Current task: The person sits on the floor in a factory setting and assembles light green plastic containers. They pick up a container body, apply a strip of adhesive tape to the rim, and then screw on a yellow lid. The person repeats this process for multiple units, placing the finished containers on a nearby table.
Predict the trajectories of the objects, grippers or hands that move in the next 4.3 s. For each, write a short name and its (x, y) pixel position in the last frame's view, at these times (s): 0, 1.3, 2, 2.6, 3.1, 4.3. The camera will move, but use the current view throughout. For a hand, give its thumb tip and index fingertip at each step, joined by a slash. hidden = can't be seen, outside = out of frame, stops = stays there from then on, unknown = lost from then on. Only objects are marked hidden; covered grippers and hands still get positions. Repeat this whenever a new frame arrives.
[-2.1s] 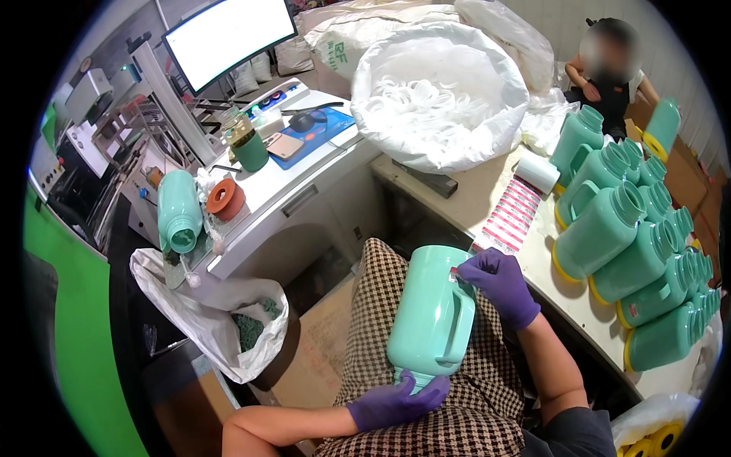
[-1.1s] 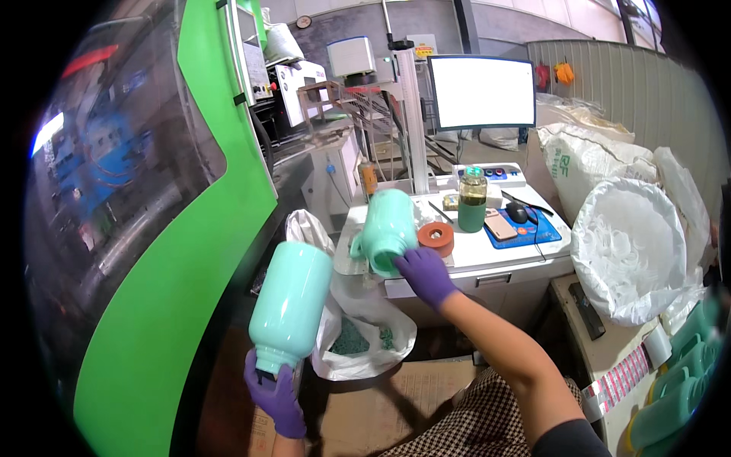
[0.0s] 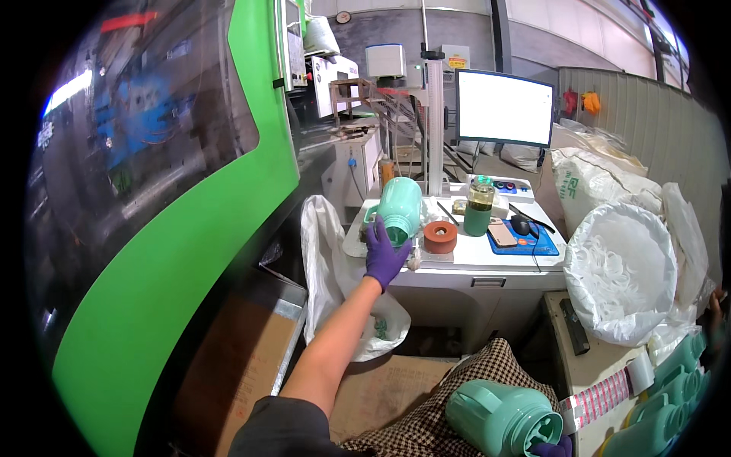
mint green plastic jug body: (500, 419) (450, 371) (435, 371) (412, 385) (421, 381) (438, 365)
green cross-shaped plastic sprue: (537, 435) (448, 387) (461, 412) (569, 414) hidden hidden
left hand: (411, 243)/(379, 216) (439, 411)/(448, 363) (457, 417)/(479, 384) (415, 414)/(412, 398) (415, 411)/(414, 386) (451, 415)/(465, 372)
right hand: (523, 456)/(534, 446) (444, 424)/(448, 404) (455, 429)/(466, 413) (527, 399)/(544, 386) (526, 319)/(528, 303) (446, 415)/(445, 406)

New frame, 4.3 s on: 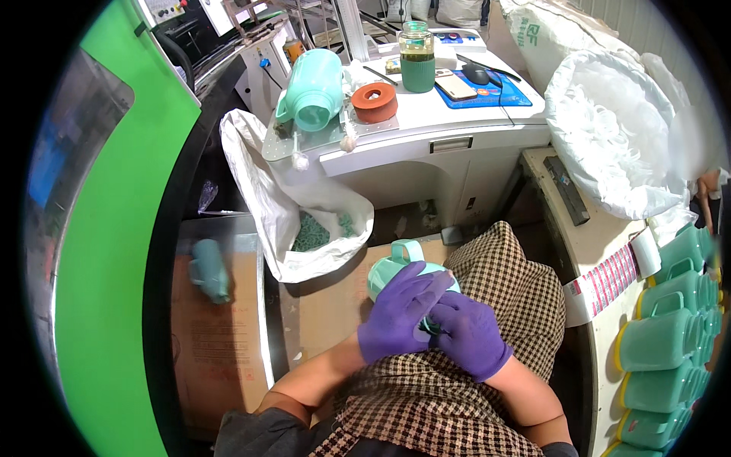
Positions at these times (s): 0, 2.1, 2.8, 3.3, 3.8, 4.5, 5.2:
mint green plastic jug body: (405, 286) (523, 281) (505, 307) (510, 304) (499, 354) (603, 436) (653, 436)
yellow round lid: hidden hidden hidden (614, 321) (515, 393) (621, 418) hidden
left hand: (444, 328)/(448, 276) (396, 240)/(399, 210) (409, 266)/(415, 249) (413, 267)/(428, 259) (402, 274)/(414, 266) (542, 452)/(609, 427) (415, 309)/(420, 298)
right hand: (438, 331)/(434, 321) outside unknown

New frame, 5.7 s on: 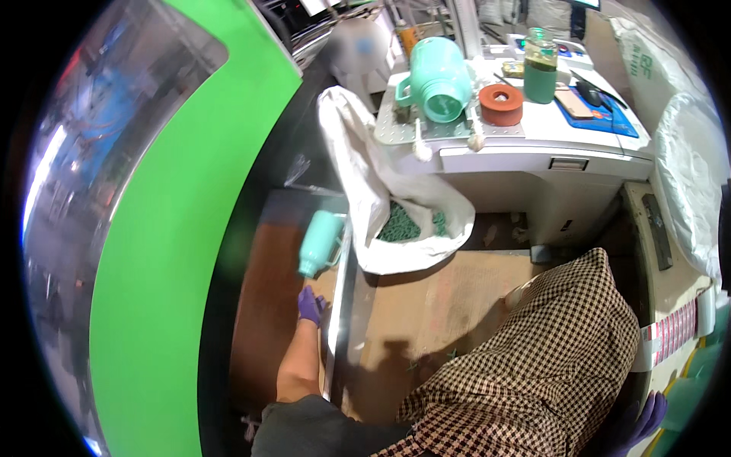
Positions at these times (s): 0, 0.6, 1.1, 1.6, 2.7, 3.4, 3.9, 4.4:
mint green plastic jug body: (321, 242) (323, 230) (519, 330) (523, 318) (514, 309) (511, 324) (515, 317) (538, 320)
white plastic ring: hidden hidden hidden hidden hidden hidden (643, 256) (591, 336)
green cross-shaped plastic sprue: hidden (304, 239) (528, 341) hidden hidden hidden hidden hidden
left hand: (304, 286)/(306, 291) (312, 247)/(308, 243) (503, 375)/(532, 329) (540, 367)/(570, 340) (517, 329)/(512, 268) (499, 346)/(490, 288) (505, 339)/(483, 270) (528, 344)/(518, 275)
right hand: (638, 403)/(650, 398) (614, 388)/(618, 383) (523, 347)/(537, 311) (514, 377)/(524, 354) outside/(623, 450) (698, 227)/(704, 212) (648, 278)/(654, 259) (578, 353)/(586, 345)

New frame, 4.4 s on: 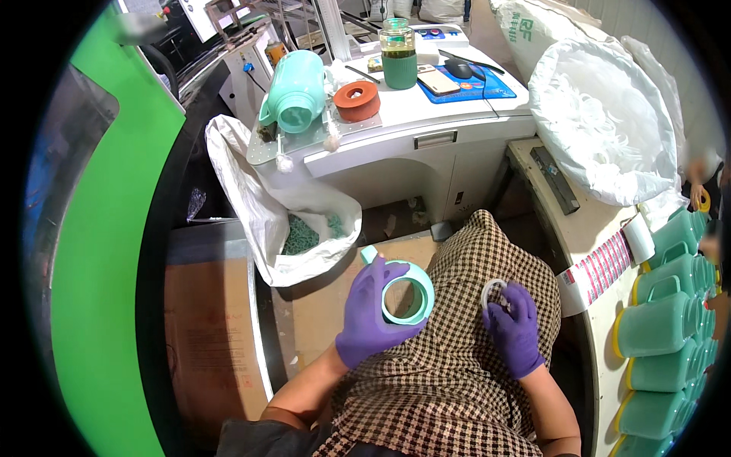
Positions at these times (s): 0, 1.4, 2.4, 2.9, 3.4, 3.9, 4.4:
mint green plastic jug body: (403, 292) (396, 281) (523, 293) (519, 319) (519, 317) (518, 289) (460, 208)
small red and white sticker: hidden hidden hidden (575, 272) (551, 299) (528, 245) (504, 200)
left hand: (423, 317)/(383, 255) (446, 335)/(470, 299) (454, 376)/(478, 397) (453, 384)/(475, 405) (453, 383)/(475, 403) (434, 334)/(443, 302) (391, 237)/(417, 250)
right hand: (487, 314)/(491, 305) (454, 335)/(442, 318) (589, 306)/(595, 294) (574, 278)/(579, 275) (563, 301)/(558, 307) (616, 387)/(628, 375) (538, 348)/(556, 328)

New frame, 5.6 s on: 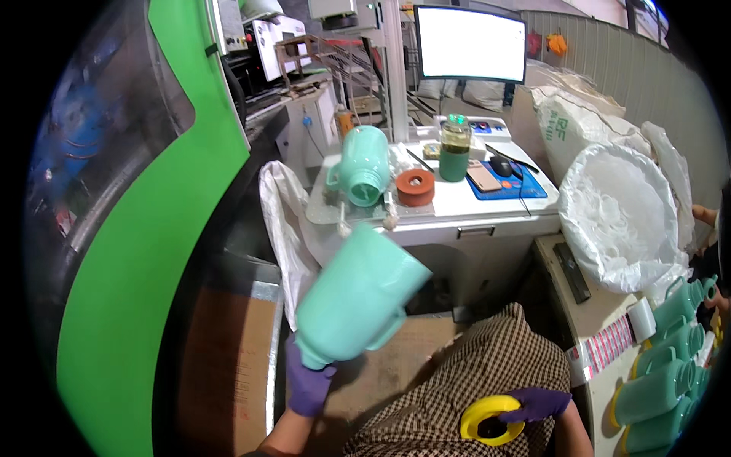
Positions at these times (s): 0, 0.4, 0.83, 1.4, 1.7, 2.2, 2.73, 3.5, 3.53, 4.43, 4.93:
mint green plastic jug body: (364, 166) (364, 166) (418, 205) (561, 351) (533, 347) (452, 352) (450, 358) (437, 355) (438, 353) (431, 345) (414, 381)
mint green plastic jug body: (358, 297) (257, 262) (281, 216) (360, 164) (356, 163) (362, 166) stops
yellow round lid: (492, 420) (490, 401) stops
green cross-shaped plastic sprue: (364, 193) hidden hidden hidden hidden (458, 363) (452, 372) (473, 389) (472, 391) (472, 396) hidden
small red and white sticker: hidden hidden hidden (545, 307) (503, 301) hidden hidden hidden hidden (413, 313) hidden
left hand: (330, 359)/(307, 330) (253, 329)/(238, 319) (300, 280)/(266, 270) (380, 198)/(360, 182) (374, 199)/(351, 176) (456, 392)/(451, 328) (449, 389)/(453, 349) (478, 379)/(483, 348) (477, 380)/(482, 348) (473, 386)/(481, 359) (431, 401)/(424, 365)
right hand: (510, 408)/(504, 397) (381, 207)/(386, 171) (487, 235)/(488, 205) (595, 390)/(607, 378) (569, 390)/(589, 370) (470, 370)/(472, 343) (453, 416)/(461, 379) (475, 401)/(476, 387) (478, 402)/(476, 386) (478, 403)/(475, 395) (416, 353)/(401, 316)

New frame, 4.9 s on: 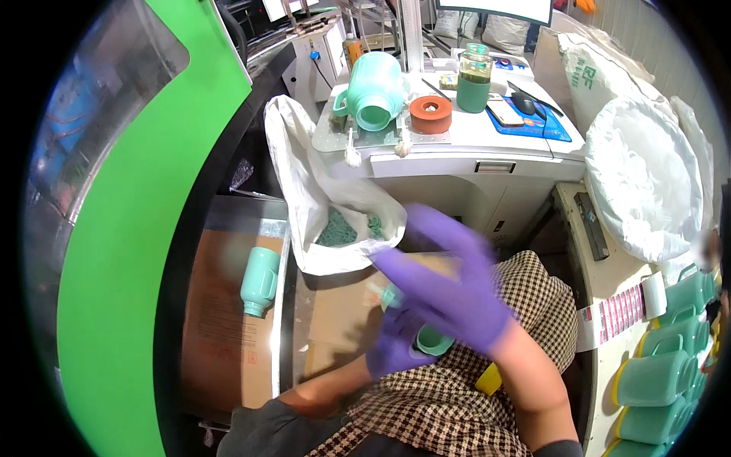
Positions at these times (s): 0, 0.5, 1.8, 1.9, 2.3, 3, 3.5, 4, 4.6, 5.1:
mint green plastic jug body: (423, 326) (393, 280) (497, 342) (501, 343) (432, 313) (405, 286) (438, 312) (443, 312) (431, 306) (448, 320)
yellow round lid: (491, 377) (507, 376) (579, 379) (581, 382) (507, 362) (417, 289) (438, 316) (459, 329) (402, 296) (469, 331)
white plastic ring: hidden hidden hidden hidden hidden hidden (513, 330) (466, 333) hidden hidden
left hand: (438, 348)/(434, 308) (355, 288)/(328, 241) (399, 278)/(415, 271) (412, 285)/(426, 272) (377, 266)/(377, 253) (416, 317)/(399, 265) (449, 344)/(439, 282) (463, 339)/(459, 280) (464, 344)/(481, 296) (449, 357)/(463, 312)
right hand: (425, 295)/(410, 250) (512, 398)/(506, 375) (608, 360)/(589, 320) (598, 360)/(592, 312) (530, 336)/(548, 303) (624, 180)/(628, 176) (504, 348)/(508, 339) (459, 361)/(463, 344) (461, 349)/(456, 336) (501, 355)/(511, 338)

